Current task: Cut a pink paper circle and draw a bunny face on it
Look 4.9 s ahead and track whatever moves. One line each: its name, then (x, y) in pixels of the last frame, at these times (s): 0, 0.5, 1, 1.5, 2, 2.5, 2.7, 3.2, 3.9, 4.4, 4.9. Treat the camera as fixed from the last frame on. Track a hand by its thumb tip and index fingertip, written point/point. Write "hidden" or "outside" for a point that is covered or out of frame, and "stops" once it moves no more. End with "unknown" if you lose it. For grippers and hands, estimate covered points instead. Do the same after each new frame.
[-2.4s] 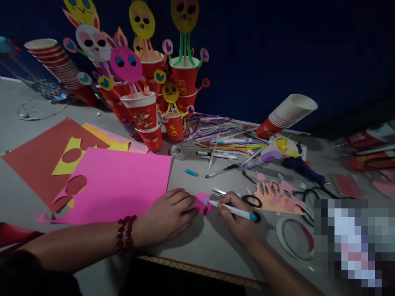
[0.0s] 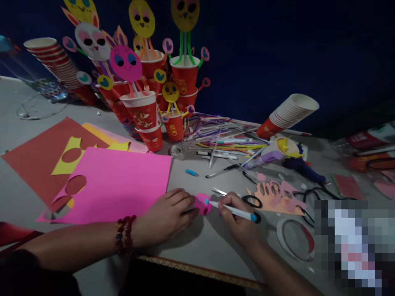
white marker with blue end: (234, 210) (234, 210) (233, 210) (222, 206) stops
right hand: (221, 202)/(222, 212) (221, 203)/(222, 213) (219, 202)/(220, 208) (211, 199)/(213, 209) (211, 201)/(212, 209) (211, 200)/(213, 210) (211, 200)/(213, 209) stops

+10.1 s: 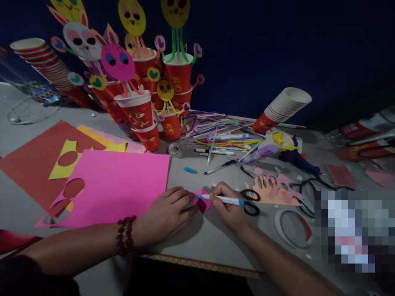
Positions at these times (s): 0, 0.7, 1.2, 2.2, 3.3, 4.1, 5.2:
white marker with blue end: (223, 199) (232, 197) (230, 200) (233, 195) (234, 191) (243, 197) (251, 205)
blue marker cap: (190, 170) (190, 170) (190, 170) (190, 170) (190, 170) (193, 173) (223, 204)
left hand: (193, 218)/(200, 207) (190, 220)/(200, 209) (190, 220)/(200, 210) (190, 219)/(199, 210) (191, 215)/(196, 213) (194, 176)/(197, 175) (227, 203)/(215, 199)
right hand: (212, 195)/(215, 202) (220, 189)/(219, 189) (220, 195)/(223, 203) (220, 189)/(221, 193) (224, 185)/(221, 183) (236, 189)/(232, 195) (241, 196)/(233, 202)

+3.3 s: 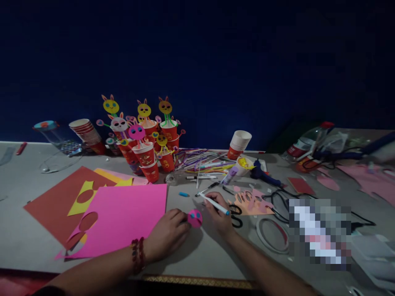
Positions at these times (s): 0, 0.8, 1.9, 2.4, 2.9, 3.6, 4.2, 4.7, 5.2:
white marker with blue end: (215, 204) (220, 206) (225, 210) (186, 186) (189, 187) (190, 186) (190, 186) (217, 216) (220, 250)
blue marker cap: (183, 194) (186, 196) (207, 213) (174, 189) (176, 187) (175, 186) hidden hidden (196, 254)
black and clear pen: (209, 188) (209, 188) (209, 188) (209, 188) (202, 199) (222, 209) (219, 200) (217, 196) (217, 196)
left hand: (187, 232)/(191, 230) (186, 197)/(188, 196) (207, 209)/(202, 212) (172, 188)/(174, 190) (177, 200)/(182, 196) (191, 246)/(199, 238) (180, 191)/(182, 190) (193, 224)/(195, 222) (201, 253)/(192, 272)
right hand: (207, 199)/(206, 199) (213, 200)/(213, 206) (215, 203)/(214, 211) (215, 193)/(209, 192) (211, 194)/(205, 194) (216, 207)/(213, 207) (228, 202)/(215, 194) (203, 217)/(201, 217) (206, 244)/(212, 265)

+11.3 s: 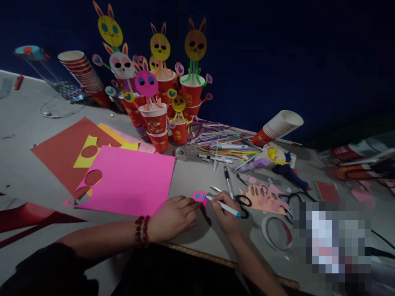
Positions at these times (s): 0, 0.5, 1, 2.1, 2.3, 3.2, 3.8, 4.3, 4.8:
white marker with blue end: (224, 206) (225, 207) (225, 208) (225, 208) (224, 208) (224, 206) (229, 209) (230, 225) (223, 236)
blue marker cap: hidden hidden hidden hidden hidden hidden hidden (196, 216) (200, 230)
left hand: (196, 222)/(195, 216) (196, 222)/(195, 217) (197, 223)/(194, 217) (197, 223)/(195, 217) (197, 223)/(195, 217) (197, 223)/(195, 217) (197, 223)/(196, 216) (200, 223)/(201, 212) (202, 239)/(195, 230)
right hand: (216, 199)/(214, 205) (216, 201)/(215, 206) (216, 202)/(215, 208) (216, 201)/(215, 208) (215, 201)/(214, 208) (215, 200)/(214, 206) (219, 200)/(219, 207) (220, 215)/(221, 223) (209, 230)/(210, 238)

